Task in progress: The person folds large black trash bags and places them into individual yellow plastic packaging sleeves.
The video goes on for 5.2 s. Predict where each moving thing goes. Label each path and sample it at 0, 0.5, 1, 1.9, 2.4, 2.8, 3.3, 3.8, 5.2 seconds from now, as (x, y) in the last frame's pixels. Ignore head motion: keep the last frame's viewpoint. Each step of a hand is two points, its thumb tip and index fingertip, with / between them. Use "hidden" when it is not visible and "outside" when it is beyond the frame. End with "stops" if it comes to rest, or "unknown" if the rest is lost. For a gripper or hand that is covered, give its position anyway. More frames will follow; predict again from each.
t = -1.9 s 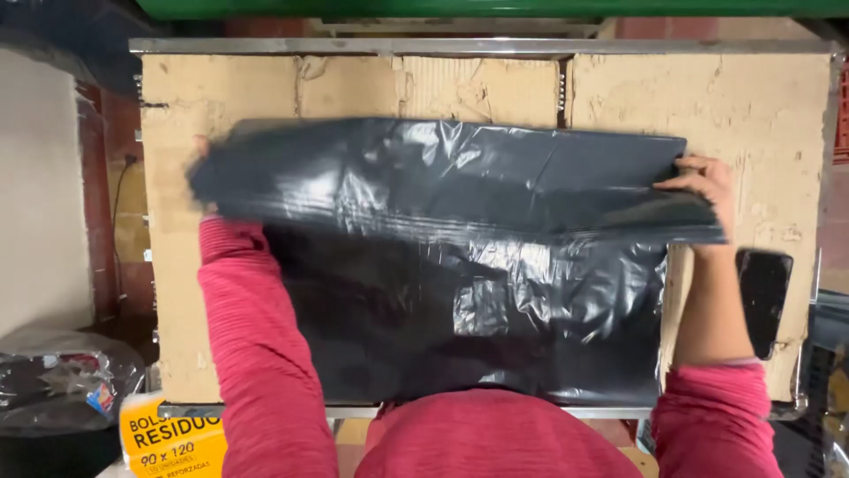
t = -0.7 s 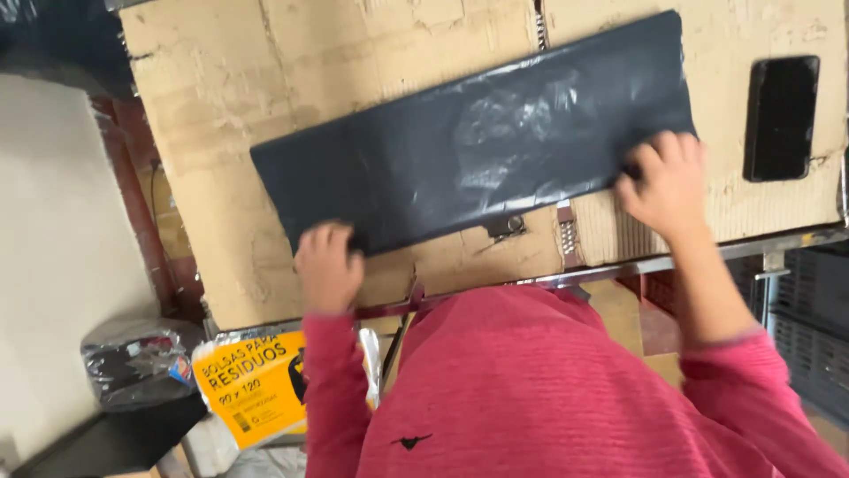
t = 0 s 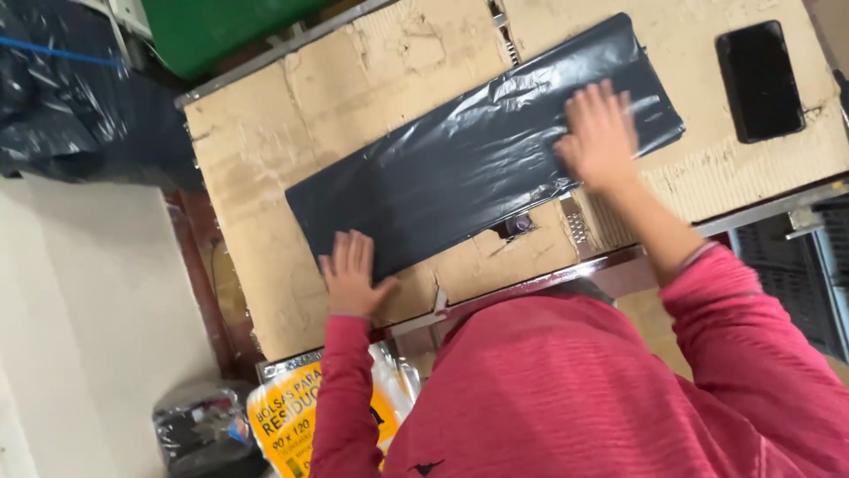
black trash bag: (484, 157) (509, 180) (580, 122) hidden hidden hidden (562, 161) (588, 172) (416, 180)
yellow packaging sleeve: (312, 418) (312, 418) (312, 418) (312, 418) (294, 343) (309, 354) (242, 253) (354, 76) (332, 136)
left hand: (392, 272)/(364, 236) (449, 213)/(450, 218) (479, 149)/(467, 156) (476, 212)/(461, 200) (363, 330)/(357, 327) (360, 337)/(359, 337) (318, 205)/(320, 199) (433, 140)/(420, 125) (337, 190)/(330, 186)
right hand: (550, 150)/(563, 104) (481, 276)/(476, 262) (602, 192)/(588, 186) unknown

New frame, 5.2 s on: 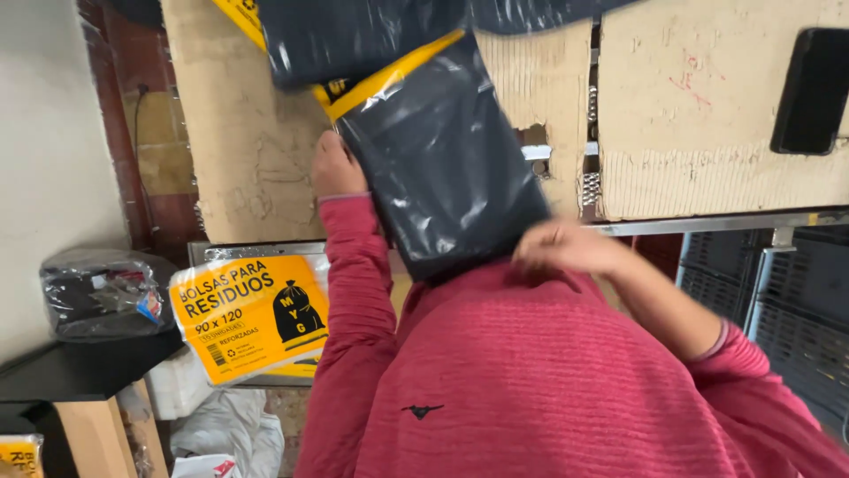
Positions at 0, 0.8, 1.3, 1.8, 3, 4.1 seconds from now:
black trash bag: (444, 166) (442, 172) (446, 191) outside hidden hidden
yellow packaging sleeve: (365, 86) (399, 84) (453, 113) outside outside outside
left hand: (347, 144)/(340, 138) (346, 164)/(343, 140) (352, 188)/(364, 166) (766, 295)/(779, 290) outside outside
right hand: (522, 242)/(510, 248) (488, 82)/(492, 81) (525, 125)/(518, 131) outside (843, 229)/(811, 240) (837, 323)/outside

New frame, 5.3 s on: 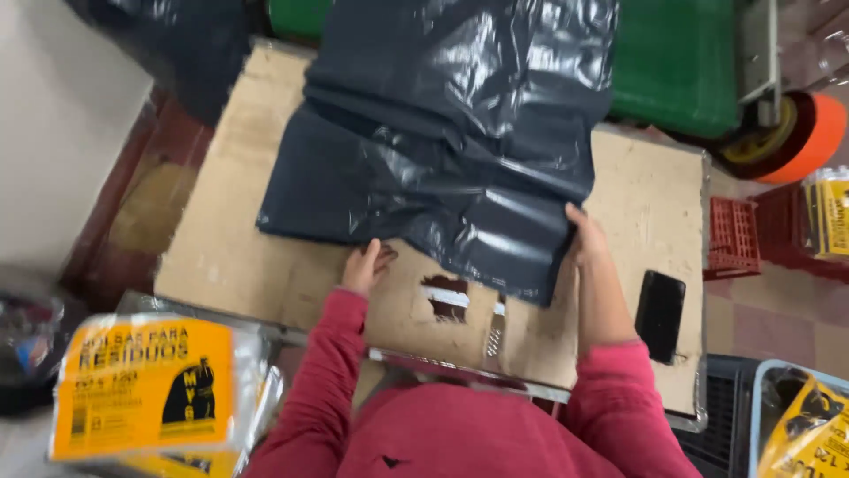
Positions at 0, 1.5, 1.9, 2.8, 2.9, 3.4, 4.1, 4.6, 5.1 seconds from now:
black trash bag: (444, 139) (504, 168) (495, 191) (523, 231) (514, 226) (501, 269) (517, 243) (495, 261) (511, 253)
left hand: (375, 241)/(382, 240) (379, 171)/(352, 154) (307, 286)/(298, 286) (531, 151)/(530, 120) (529, 140)/(526, 125) (386, 94)/(381, 99) (367, 238)/(377, 223) (498, 283)/(501, 232) (506, 248)/(510, 202)
right hand: (564, 207)/(562, 206) (652, 273)/(655, 274) (641, 343)/(643, 352) (691, 137)/(701, 130) (711, 139)/(723, 128) (723, 224)/(717, 208) (664, 330)/(665, 315) (641, 359)/(642, 349) (528, 252)/(552, 220)

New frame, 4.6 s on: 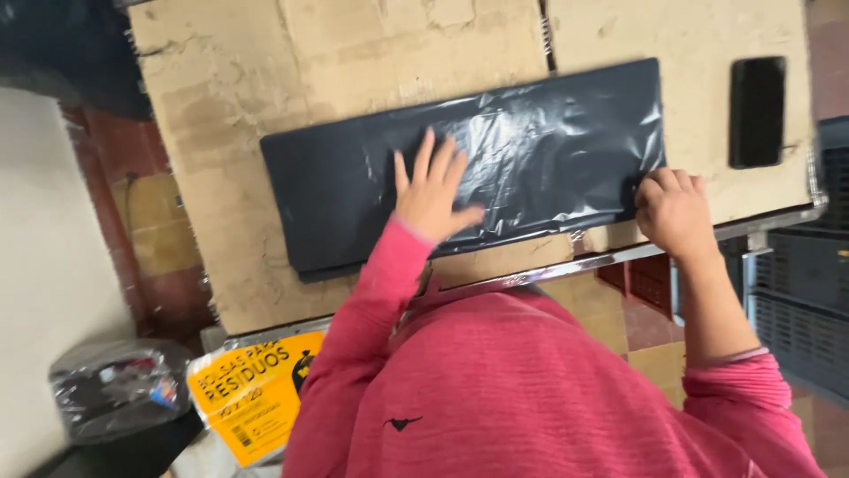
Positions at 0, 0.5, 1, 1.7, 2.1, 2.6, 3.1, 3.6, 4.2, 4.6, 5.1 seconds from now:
black trash bag: (467, 170) (487, 151) (491, 162) (513, 162) (482, 86) (533, 114) (509, 111) (509, 111) (505, 103) (494, 107) (500, 90)
left hand: (470, 208)/(451, 154) (468, 161)/(450, 109) (361, 266)/(351, 236) (270, 204)/(266, 202) outside (377, 71)/(364, 18) (359, 155)/(357, 134) (399, 116)/(385, 62) (329, 31)/outside (319, 21)/outside (289, 50)/(277, 39)
right hand: (648, 209)/(646, 199) (491, 156)/(503, 108) (596, 204)/(636, 167) (746, 119)/(751, 124) outside (619, 22)/outside (632, 110)/(629, 78) (577, 27)/outside outside outside outside

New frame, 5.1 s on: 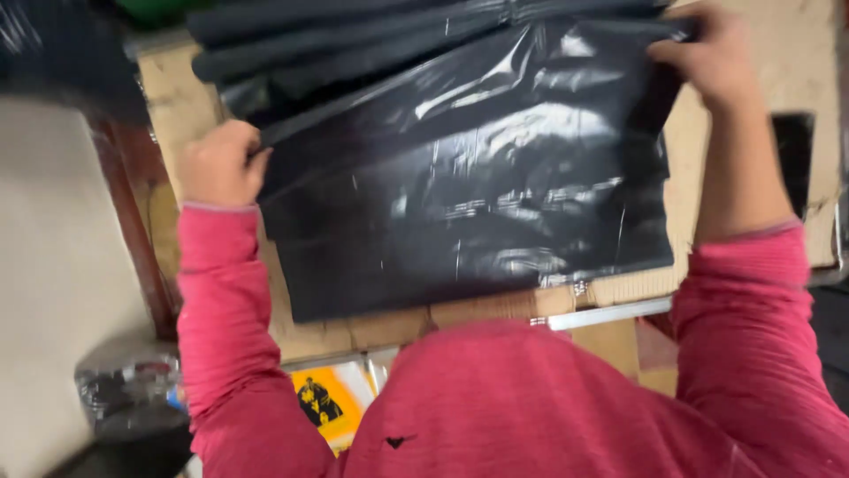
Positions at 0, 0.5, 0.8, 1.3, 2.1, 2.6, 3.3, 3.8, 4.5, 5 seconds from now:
black trash bag: (471, 179) (481, 224) (480, 212) (470, 210) (488, 213) (526, 238) (608, 218) (686, 166) outside outside
black trash bag: (371, 33) (371, 33) (371, 33) (371, 33) (371, 33) (371, 33) (371, 33) (371, 33) (371, 33) outside
left hand: (265, 151)/(252, 145) (311, 315)/(314, 306) (331, 270)/(317, 253) (442, 240)/(422, 201) (382, 262)/(329, 221) (453, 305)/(448, 297) (564, 193)/(535, 170) (622, 82)/(620, 81) (475, 128)/(478, 127) (450, 131)/(459, 131)
right hand: (656, 56)/(672, 29) (685, 266)/(684, 260) (670, 230)/(686, 213) (507, 232)/(517, 194) (597, 186)/(644, 149) (457, 324)/(445, 295) (664, 247)/(681, 234) (780, 152)/(795, 135) outside (629, 39)/(664, 31)

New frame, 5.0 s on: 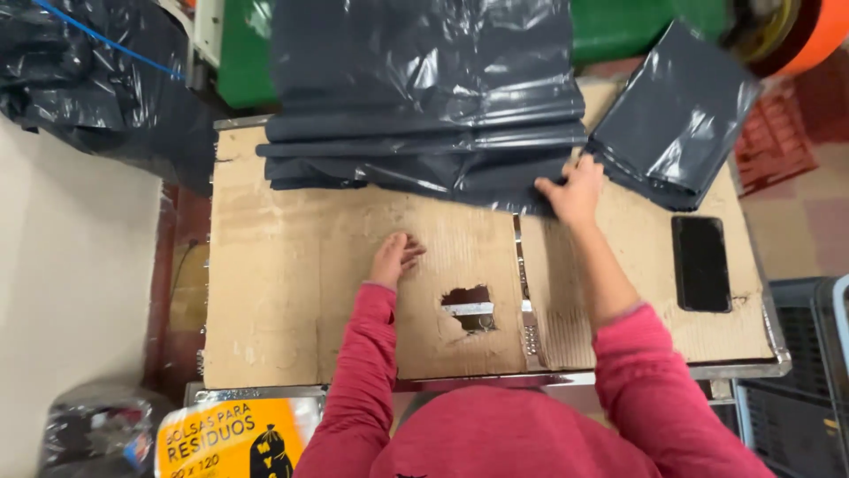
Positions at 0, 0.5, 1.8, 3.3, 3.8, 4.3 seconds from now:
black trash bag: (427, 86) (419, 166) (408, 167) (444, 216) (439, 254) (398, 243)
left hand: (402, 236)/(412, 238) (290, 278)/(325, 253) (253, 271)/(229, 271) (310, 108)/(339, 116) (250, 180)/(241, 185) unknown
right hand: (536, 183)/(561, 181) (577, 314)/(567, 297) (566, 234)/(576, 236) (565, 65)/(566, 47) (587, 139)/(569, 135) (565, 160)/(561, 158)

